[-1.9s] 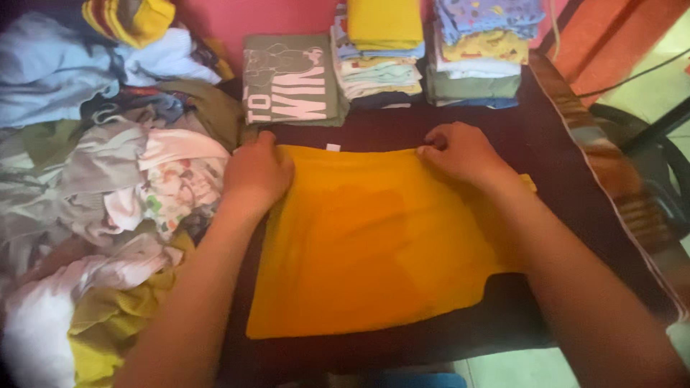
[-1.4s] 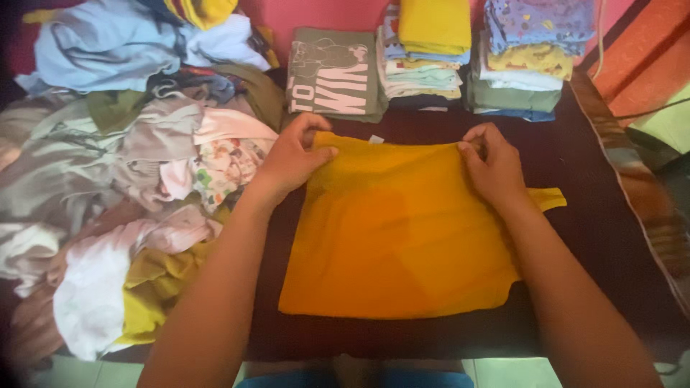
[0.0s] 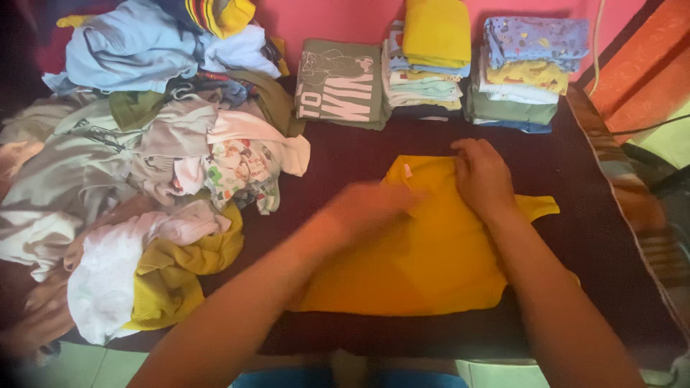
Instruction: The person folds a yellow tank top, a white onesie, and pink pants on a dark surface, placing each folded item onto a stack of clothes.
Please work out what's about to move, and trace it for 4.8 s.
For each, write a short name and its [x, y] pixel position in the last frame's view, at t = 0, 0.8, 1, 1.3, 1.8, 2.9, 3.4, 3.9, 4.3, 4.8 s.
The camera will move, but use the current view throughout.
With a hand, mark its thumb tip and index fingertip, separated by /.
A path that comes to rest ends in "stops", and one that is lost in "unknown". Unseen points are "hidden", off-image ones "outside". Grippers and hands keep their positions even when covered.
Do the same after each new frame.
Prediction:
yellow tank top: [415, 242] [405, 230] [404, 227] [406, 226] [404, 227] [415, 227] [418, 217] [413, 205] stops
left hand: [410, 202]/[411, 201] [374, 190]/[366, 153] [374, 188]/[361, 148] [374, 189]/[364, 149] [362, 250]/[370, 202] [307, 296]/[317, 285] [302, 274]/[316, 248] [319, 204]/[318, 178] [317, 200]/[316, 174] [324, 169]/[320, 143]
right hand: [458, 158]/[455, 146] [416, 184]/[416, 156] [409, 186]/[409, 158] [409, 187]/[409, 157] [410, 190]/[412, 157] [484, 317]/[484, 291] [495, 278]/[496, 264] [466, 232]/[480, 199] [478, 220]/[483, 193] [467, 178]/[477, 148]

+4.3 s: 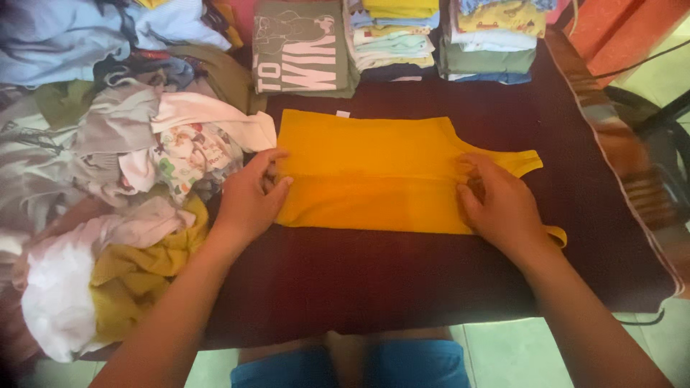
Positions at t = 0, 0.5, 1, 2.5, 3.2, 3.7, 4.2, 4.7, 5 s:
yellow tank top: [390, 178] [391, 179] [396, 175] [403, 197] [408, 195] [434, 198] [437, 196] [446, 197] [397, 193]
left hand: [288, 183]/[283, 155] [291, 149]/[283, 120] [299, 119]/[305, 117] [299, 163]/[290, 145] [300, 170]/[276, 128] [395, 155]/[384, 114] [389, 207]/[375, 163] [371, 190]/[355, 153] [314, 167]/[302, 128]
right hand: [461, 188]/[466, 159] [448, 144]/[456, 109] [450, 127]/[451, 111] [379, 207]/[376, 155] [374, 223]/[372, 174] [418, 159]/[414, 145] [402, 178]/[404, 155] [402, 184]/[403, 174] [424, 167]/[424, 149]

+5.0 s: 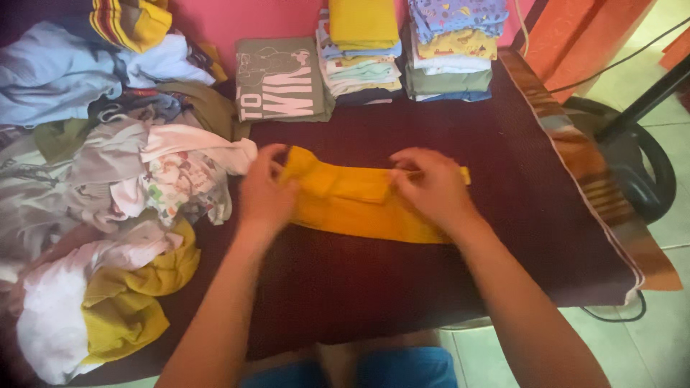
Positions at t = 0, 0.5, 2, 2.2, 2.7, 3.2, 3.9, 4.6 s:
yellow tank top: [372, 202] [362, 200] [392, 199] [393, 199] [398, 202] [391, 197] [388, 194] [358, 189]
left hand: [296, 182]/[283, 147] [291, 187]/[270, 161] [412, 224]/[422, 191] [424, 234]/[430, 196] [361, 183]/[342, 164] [353, 190]/[349, 151] [364, 198]/[360, 166] [288, 161]/[299, 146]
right hand: [394, 176]/[393, 160] [431, 176]/[441, 163] [442, 162]/[445, 161] [437, 160]/[443, 164] [417, 179]/[429, 175] [416, 168]/[424, 147] [427, 165]/[428, 153] [432, 163]/[432, 152]

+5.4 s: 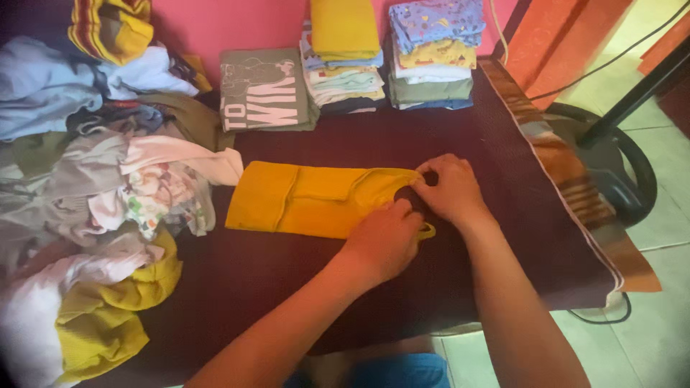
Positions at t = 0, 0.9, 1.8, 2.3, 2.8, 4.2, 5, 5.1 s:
yellow tank top: [327, 200] [313, 198] [311, 201] [313, 202] [310, 199] [258, 186] stops
left hand: [416, 235]/[414, 228] [380, 186]/[378, 174] [381, 159]/[387, 149] [393, 156]/[398, 147] [376, 222]/[378, 206] [207, 154]/[222, 142] [203, 157]/[213, 138] [206, 158]/[213, 139]
right hand: [416, 180]/[421, 170] [383, 178]/[394, 157] [384, 198]/[388, 186] [375, 200]/[379, 188] [388, 195]/[396, 173] [282, 171]/[284, 156] [261, 219]/[251, 180] [258, 224]/[250, 182]

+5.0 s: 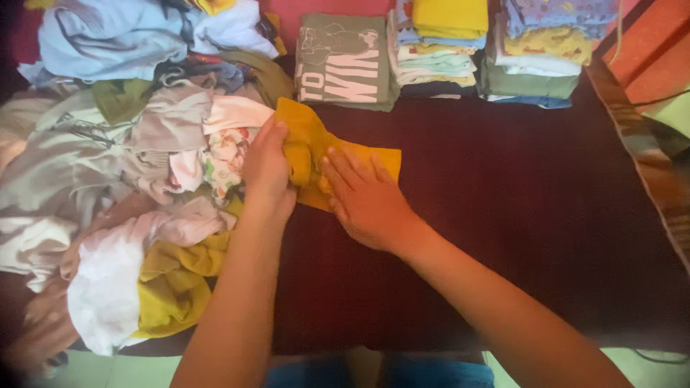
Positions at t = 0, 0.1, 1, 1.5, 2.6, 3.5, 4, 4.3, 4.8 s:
yellow tank top: [327, 162] [328, 161] [355, 176] [363, 181] [370, 182] [382, 181] [393, 186] [414, 179] outside
left hand: [282, 125]/[292, 106] [284, 127]/[291, 107] [403, 185]/[394, 151] [375, 187]/[360, 146] [366, 189]/[354, 152] [374, 195]/[385, 161] [370, 194]/[377, 166] [392, 145]/[383, 120] outside
right hand: [331, 199]/[325, 157] [325, 204]/[322, 158] [418, 180]/[414, 172] [395, 185]/[401, 149] [386, 188]/[399, 159] [425, 184]/[411, 150] [420, 185]/[415, 165] [448, 146]/[453, 134] outside

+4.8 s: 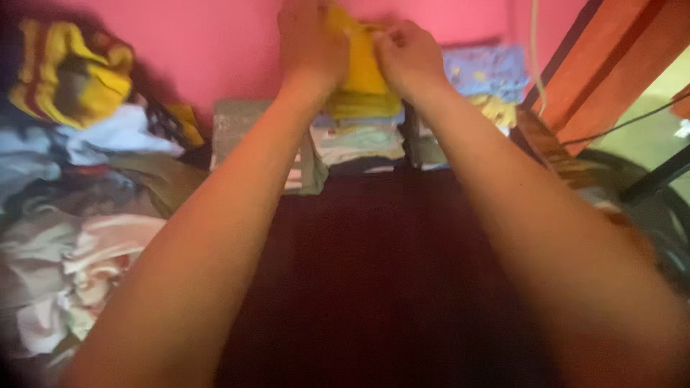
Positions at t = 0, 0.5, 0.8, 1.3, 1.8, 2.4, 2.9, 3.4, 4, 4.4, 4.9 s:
yellow tank top: [358, 59] [350, 86] [344, 88] [342, 87] [330, 80] stops
light grey printed shirt: outside outside outside outside outside outside outside outside [218, 306] [382, 308] [361, 196]
left hand: [341, 18]/outside [343, 64]/[336, 69] [350, 94]/[329, 72] [354, 97]/[347, 75] [254, 277]/[251, 227] [44, 281]/[23, 264] outside [115, 328]/[115, 316] [82, 374]/[40, 324] [197, 298]/[199, 277] [192, 279]/[198, 265]
right hand: [387, 30]/[394, 28] [354, 74]/[345, 58] [361, 89]/[355, 73] [355, 88]/[350, 71] [276, 237]/[270, 195] [111, 323]/[76, 297] [122, 328]/[82, 297] [160, 258]/[144, 252] [302, 259]/[300, 199] [585, 240]/[601, 174] [561, 244]/[564, 207]

